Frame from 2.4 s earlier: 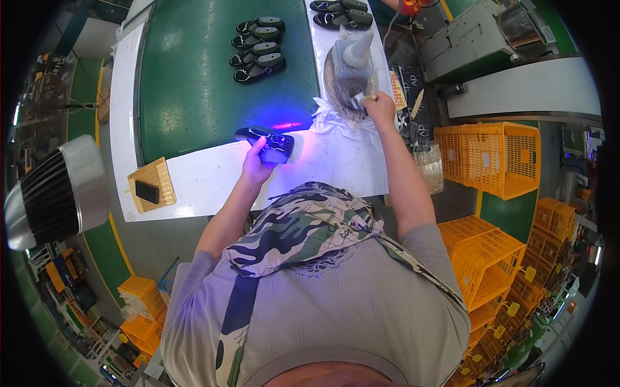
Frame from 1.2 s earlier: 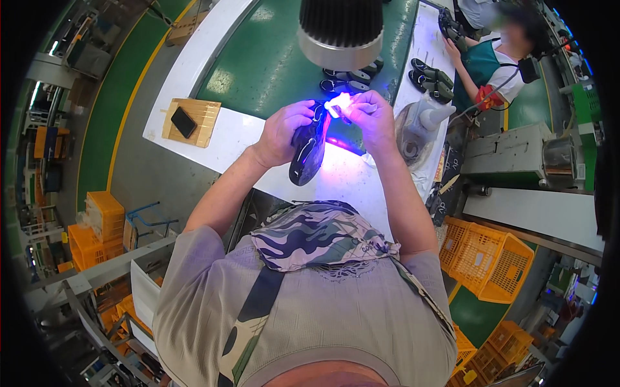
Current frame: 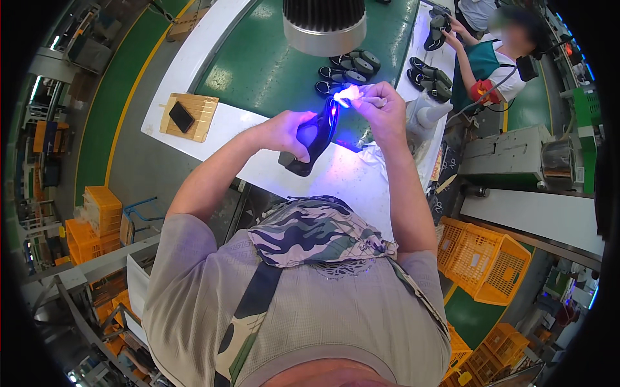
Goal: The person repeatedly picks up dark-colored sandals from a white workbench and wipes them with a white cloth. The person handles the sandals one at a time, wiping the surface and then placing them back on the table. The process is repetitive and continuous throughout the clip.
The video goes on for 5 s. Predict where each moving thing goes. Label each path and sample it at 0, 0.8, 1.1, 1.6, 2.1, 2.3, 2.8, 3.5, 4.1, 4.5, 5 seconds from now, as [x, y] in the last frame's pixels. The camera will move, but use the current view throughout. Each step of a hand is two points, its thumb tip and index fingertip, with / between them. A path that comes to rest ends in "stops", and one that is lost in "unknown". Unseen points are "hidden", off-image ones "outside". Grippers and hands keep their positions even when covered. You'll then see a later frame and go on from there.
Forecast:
brush wrapped in white cloth: [350, 96] [332, 129] [344, 144] [363, 162] [328, 145] [297, 143] [231, 170] [288, 166] [432, 190] [421, 150] [354, 104]
black and olive sandal: [315, 137] [306, 132] [316, 144] [326, 164] [277, 165] [187, 197] [42, 308] hidden hidden hidden hidden
black and olive sandal: [332, 88] [332, 88] [332, 88] [332, 88] [332, 88] [332, 88] [332, 88] [332, 88] [323, 109] [329, 88] [308, 158]
left hand: [305, 159]/[320, 127] [308, 125]/[319, 118] [313, 130]/[326, 128] [314, 148]/[332, 150] [257, 163]/[275, 152] [176, 205]/[180, 177] unknown
right hand: [355, 102]/[365, 99] [338, 133]/[345, 127] [350, 149]/[358, 142] [370, 166]/[379, 162] [334, 150]/[343, 142] [304, 149]/[312, 139] [235, 170]/[235, 160] [292, 171]/[299, 164] [433, 189]/[441, 192] [418, 154]/[426, 155] [361, 109]/[371, 105]

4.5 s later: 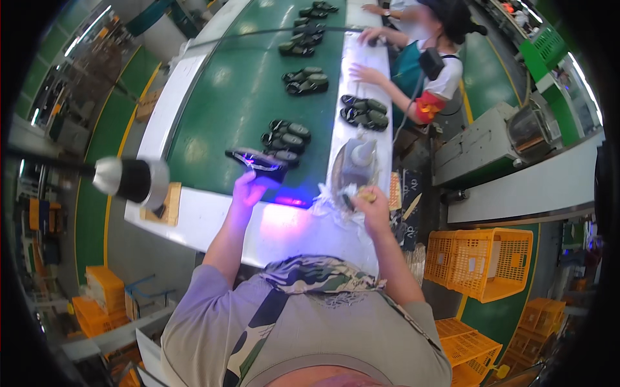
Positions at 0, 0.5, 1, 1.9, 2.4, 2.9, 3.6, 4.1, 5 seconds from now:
brush wrapped in white cloth: [355, 193] [266, 179] [219, 214] [268, 173] [267, 180] [261, 209] [260, 226] [251, 225] [198, 255]
black and olive sandal: [257, 162] [227, 249] [198, 275] [250, 228] [245, 237] [232, 238] [235, 250] [222, 253] [153, 328]
left hand: [256, 174]/[266, 160] [242, 221]/[229, 211] [216, 241]/[203, 232] [258, 239]/[263, 213] [258, 234]/[267, 210] [244, 219]/[255, 203] [238, 221]/[256, 218] [230, 228]/[246, 221] [158, 324]/[157, 318]
right hand: [353, 198]/[361, 196] [273, 181]/[281, 175] [223, 212]/[228, 204] [274, 178]/[281, 171] [273, 185]/[283, 179] [266, 212]/[272, 203] [268, 227]/[274, 219] [259, 227]/[265, 219] [202, 254]/[201, 246]

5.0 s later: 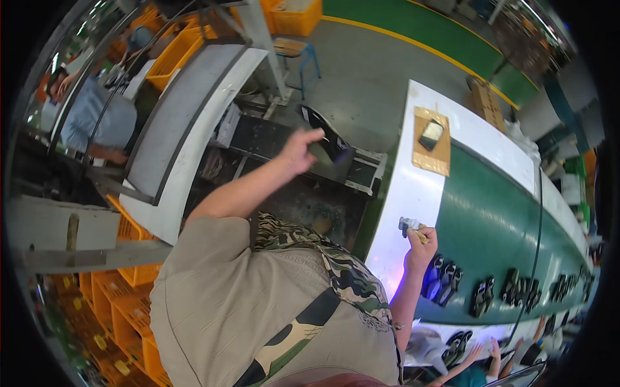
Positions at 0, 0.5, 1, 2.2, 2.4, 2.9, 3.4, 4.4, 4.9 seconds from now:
brush wrapped in white cloth: [409, 225] [388, 200] [416, 279] [452, 330] [459, 313] [449, 293] [451, 279] [427, 253] [441, 313]
black and olive sandal: [325, 134] [152, 136] hidden hidden hidden hidden [161, 162] stops
black and olive sandal: [431, 278] [431, 278] [431, 278] [446, 288] [432, 294] [420, 279] [415, 257] [408, 232] [432, 279]
left hand: [320, 132]/[327, 129] [150, 126]/[147, 128] [400, 227]/[397, 229] [435, 303]/[457, 298] [437, 299]/[456, 300] [430, 281]/[448, 281] [404, 262]/[426, 256] [417, 239]/[419, 237] [447, 278]/[440, 286]
right hand: [410, 232]/[419, 235] [390, 206]/[397, 206] [414, 283]/[416, 288] [448, 334]/[448, 339] [455, 318]/[457, 324] [450, 298]/[453, 302] [448, 287]/[455, 291] [425, 261]/[434, 265] [437, 317]/[441, 324]

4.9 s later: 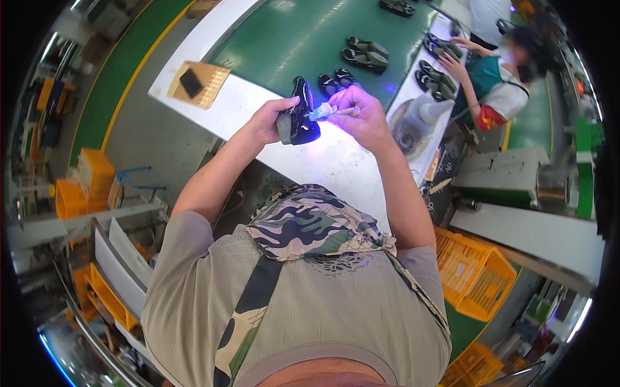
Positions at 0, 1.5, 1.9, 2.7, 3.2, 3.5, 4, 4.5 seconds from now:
brush wrapped in white cloth: [325, 112] [294, 114] [241, 140] [366, 157] [404, 187] [413, 159] [403, 141] [408, 145]
black and olive sandal: [300, 113] [171, 141] [101, 274] hidden hidden hidden hidden hidden
black and olive sandal: [329, 85] [329, 85] [329, 85] [329, 85] [333, 106] [343, 82] [341, 73] [336, 70]
black and olive sandal: [347, 79] [347, 79] [347, 79] [347, 79] [346, 95] [355, 73] [355, 62] [355, 62]
left hand: [295, 97]/[311, 105] [172, 143]/[166, 129] [97, 265]/[98, 269] [288, 112]/[289, 117] [348, 97]/[348, 111] [355, 74]/[355, 84] [338, 82]/[344, 85] [336, 80]/[342, 71]
right hand: [330, 118]/[342, 113] [298, 112]/[305, 108] [247, 135]/[251, 130] [371, 154]/[374, 154] [410, 187]/[413, 190] [413, 161]/[418, 164] [405, 148]/[406, 144] [408, 150]/[410, 150]

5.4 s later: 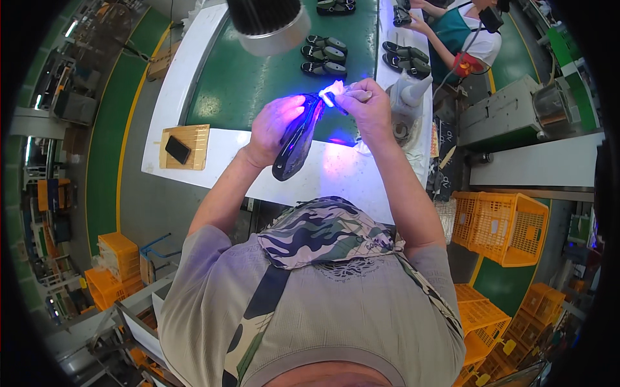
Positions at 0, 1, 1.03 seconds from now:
brush wrapped in white cloth: [333, 94] [345, 87] [345, 87]
black and olive sandal: [297, 137] [316, 135] [316, 136]
left hand: [306, 126]/[302, 108] [309, 157]/[325, 130] [309, 158]/[326, 131]

